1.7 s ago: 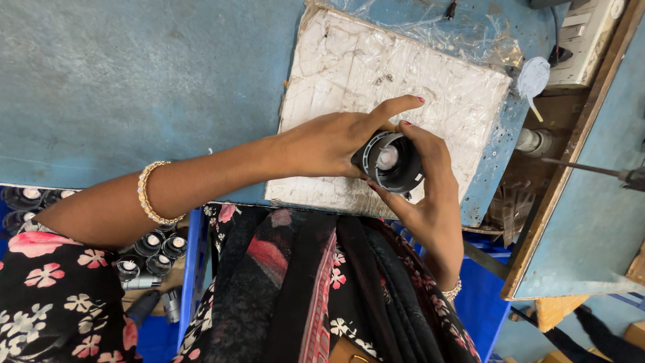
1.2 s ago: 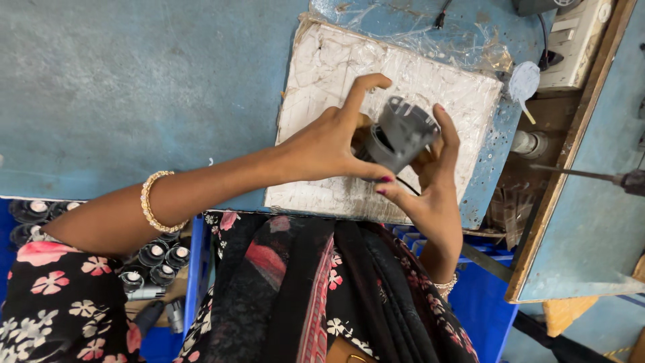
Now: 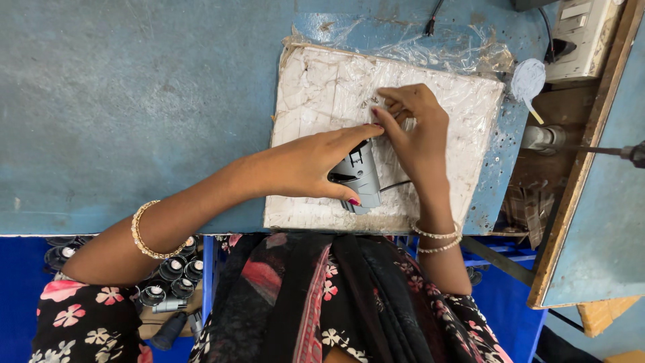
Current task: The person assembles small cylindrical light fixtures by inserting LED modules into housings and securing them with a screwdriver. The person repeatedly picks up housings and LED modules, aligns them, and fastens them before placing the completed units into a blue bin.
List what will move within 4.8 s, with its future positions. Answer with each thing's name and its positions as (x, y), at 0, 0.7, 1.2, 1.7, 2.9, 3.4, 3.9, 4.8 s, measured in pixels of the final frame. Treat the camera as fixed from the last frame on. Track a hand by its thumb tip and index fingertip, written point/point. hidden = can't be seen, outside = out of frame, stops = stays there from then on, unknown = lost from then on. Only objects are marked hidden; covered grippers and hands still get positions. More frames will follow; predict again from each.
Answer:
grey cylindrical LED housing with wire: (359, 188) (392, 179) (393, 176) (389, 177) (381, 179) (349, 186) (342, 186) (337, 185)
grey plastic ring collar: (352, 156) (384, 147) (386, 145) (381, 145) (373, 147) (342, 155) (337, 154) (330, 153)
green and black electric screwdriver: (637, 154) (637, 154) (642, 140) outside (643, 140) (574, 192) (472, 206) (480, 195)
left hand: (355, 203)/(379, 125) (369, 196)/(394, 122) (373, 194)/(395, 122) (370, 195)/(391, 123) (366, 194)/(389, 122) (351, 197)/(370, 126) (348, 195)/(366, 123) (347, 189)/(364, 120)
right hand: (376, 113)/(381, 93) (488, 161)/(487, 153) (510, 133)/(505, 134) (505, 105)/(510, 110) (576, 166)/(592, 155) (583, 261)/(598, 257) (536, 277)/(554, 276) (555, 269)/(588, 273)

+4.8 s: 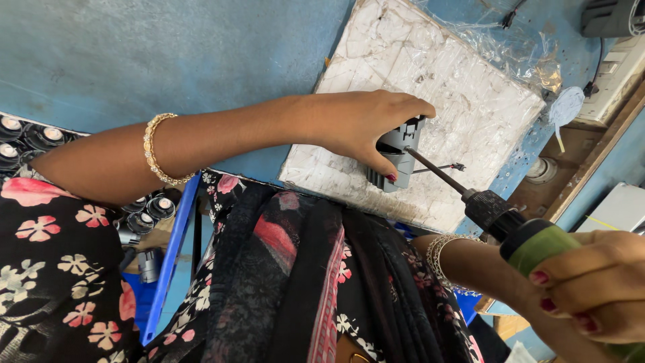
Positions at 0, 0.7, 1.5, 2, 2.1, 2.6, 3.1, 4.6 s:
grey cylindrical LED housing with wire: (392, 169) (389, 168) (396, 167) (407, 192) (407, 192) (407, 192) (407, 192) (390, 172)
grey plastic ring collar: (405, 134) (400, 133) (405, 125) (424, 156) (424, 156) (424, 156) (424, 156) (401, 132)
green and black electric screwdriver: (498, 217) (499, 205) (528, 217) (600, 242) (590, 239) (531, 207) (512, 236) outside
left hand: (388, 175)/(432, 108) (386, 176)/(428, 108) (415, 138)/(435, 116) (376, 151)/(370, 142) (370, 168)/(370, 153) (360, 146)/(358, 136) (421, 206)/(435, 179) (407, 136)/(392, 132)
right hand: (561, 306)/(584, 314) (573, 304)/(585, 307) (638, 277)/(617, 277) outside/(633, 282) outside/(628, 278) outside/(624, 262) (644, 314)/(610, 309) outside

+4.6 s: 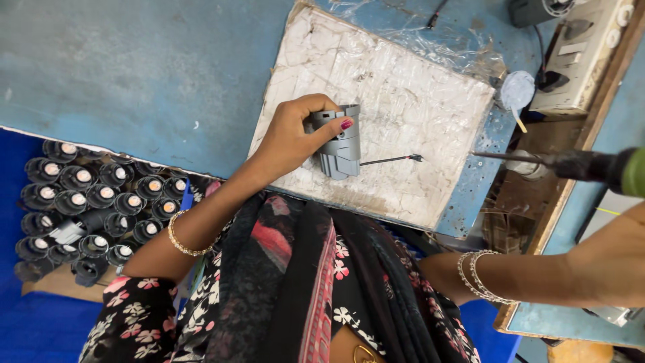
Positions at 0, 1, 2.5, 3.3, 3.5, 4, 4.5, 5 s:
grey cylindrical LED housing with wire: (340, 158) (333, 159) (330, 167) (325, 159) (326, 159) (329, 158) (328, 157) (337, 165)
green and black electric screwdriver: (584, 165) (452, 158) (454, 167) (414, 158) (413, 158) (364, 162) (367, 152) outside
left hand: (346, 124)/(338, 126) (350, 122)/(335, 122) (343, 155)/(340, 155) (337, 201)/(334, 105) (340, 198)/(334, 103) (343, 185)/(336, 106) (343, 183)/(339, 104) (334, 173)/(360, 132)
right hand: outside/(620, 245) (605, 191)/(569, 199) (549, 230)/(574, 222) (575, 198)/(558, 181) (568, 186)/(546, 184) (488, 198)/(475, 191) (561, 200)/(480, 157) (473, 152)/(496, 120)

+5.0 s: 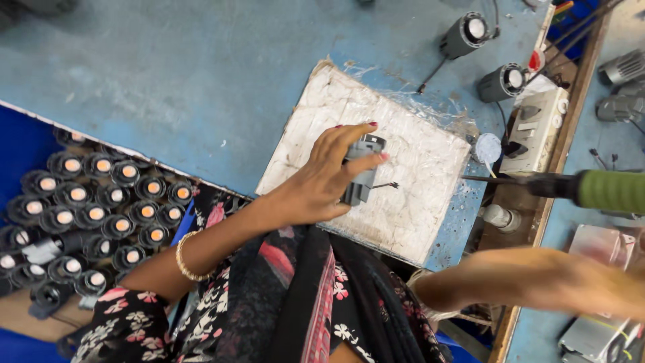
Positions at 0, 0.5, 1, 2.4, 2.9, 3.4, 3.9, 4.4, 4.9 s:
grey cylindrical LED housing with wire: (359, 185) (361, 178) (349, 171) stops
grey plastic ring collar: (368, 149) (363, 140) (350, 137) stops
green and black electric screwdriver: (552, 186) (552, 186) (552, 186) (576, 239) (530, 227) (569, 228) (546, 210) (562, 209) (545, 201)
left hand: (350, 196)/(383, 156) (361, 199)/(373, 118) (357, 198)/(358, 113) (351, 144)/(359, 125) stops
right hand: (467, 186)/(484, 163) (386, 145)/(387, 121) (382, 126)/(384, 120) (469, 228)/(462, 220) (448, 218)/(447, 210) (460, 209)/(466, 206) (458, 197)/(461, 193) (467, 195)/(469, 190) (459, 188)/(452, 182)

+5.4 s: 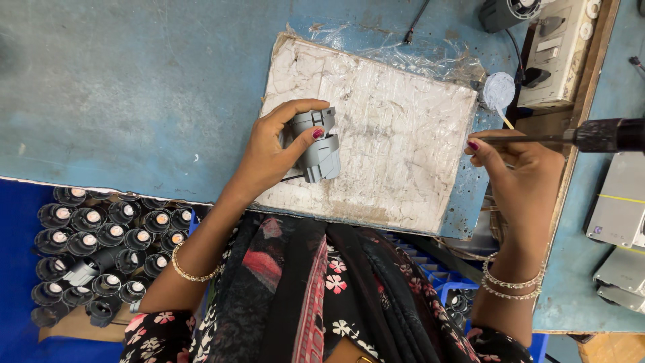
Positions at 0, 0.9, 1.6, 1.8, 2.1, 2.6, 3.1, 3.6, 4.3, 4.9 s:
grey cylindrical LED housing with wire: (319, 159) (318, 161) (327, 158) (325, 158) (314, 165) (301, 163) (300, 162) (298, 161) (304, 163) (101, 83)
grey plastic ring collar: (313, 123) (312, 124) (322, 120) (320, 121) (305, 130) (290, 130) (287, 130) (286, 129) (294, 131) (80, 58)
green and black electric screwdriver: (608, 136) (620, 121) (589, 146) (575, 154) (531, 171) (413, 149) (393, 144) (382, 141) (342, 138) (551, 119)
left hand: (318, 133)/(323, 108) (318, 134)/(323, 110) (325, 130)/(328, 105) (325, 131)/(330, 107) (316, 126)/(327, 109) (312, 126)/(323, 108) (312, 125)/(322, 107) (311, 124)/(322, 107) (313, 124)/(323, 108) (160, 74)/(146, 72)
right hand: (475, 142)/(475, 137) (484, 116)/(494, 119) (528, 165)/(548, 149) (603, 183)/(621, 167) outside (519, 191)/(533, 183) (547, 131)/(517, 176) (518, 128)/(502, 166) (575, 180)/(475, 98) outside

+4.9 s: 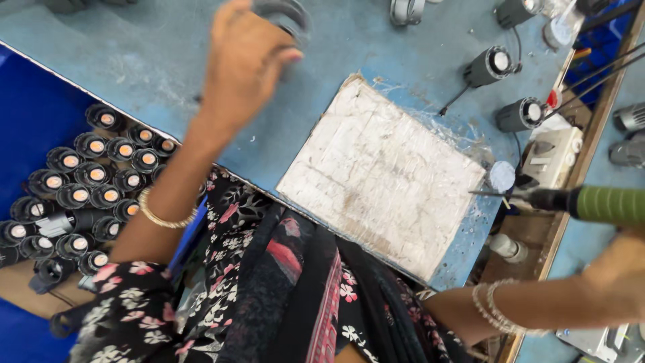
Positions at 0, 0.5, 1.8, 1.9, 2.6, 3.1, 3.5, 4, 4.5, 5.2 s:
grey cylindrical LED housing with wire: (270, 42) (245, 25) stops
grey plastic ring collar: (282, 20) outside outside outside outside outside outside hidden hidden hidden
green and black electric screwdriver: (551, 200) (562, 212) stops
grey cylindrical LED housing with wire: (490, 67) (490, 67) (361, 153) (358, 152) (367, 164) (367, 164) (367, 169) (363, 167) stops
grey plastic ring collar: (406, 10) (406, 10) (406, 10) (406, 10) (478, 139) (433, 186) (416, 176) (391, 172) (389, 172) (386, 175)
left hand: (290, 57)/(282, 51) (296, 15)/outside (374, 176)/(361, 122) (376, 173)/(366, 117) (440, 118)/(439, 117) (351, 190)/(376, 114) (364, 199)/(369, 131) (367, 201)/(374, 133) (364, 202)/(372, 135) (363, 205)/(372, 137)
right hand: (639, 233)/(618, 213) (389, 169)/(409, 146) (377, 173)/(385, 148) (387, 175)/(396, 150) (482, 209)/(457, 176) (468, 209)/(415, 190) (374, 196)/(400, 174) (361, 194)/(402, 151) (359, 193)/(400, 153) (355, 192)/(403, 160)

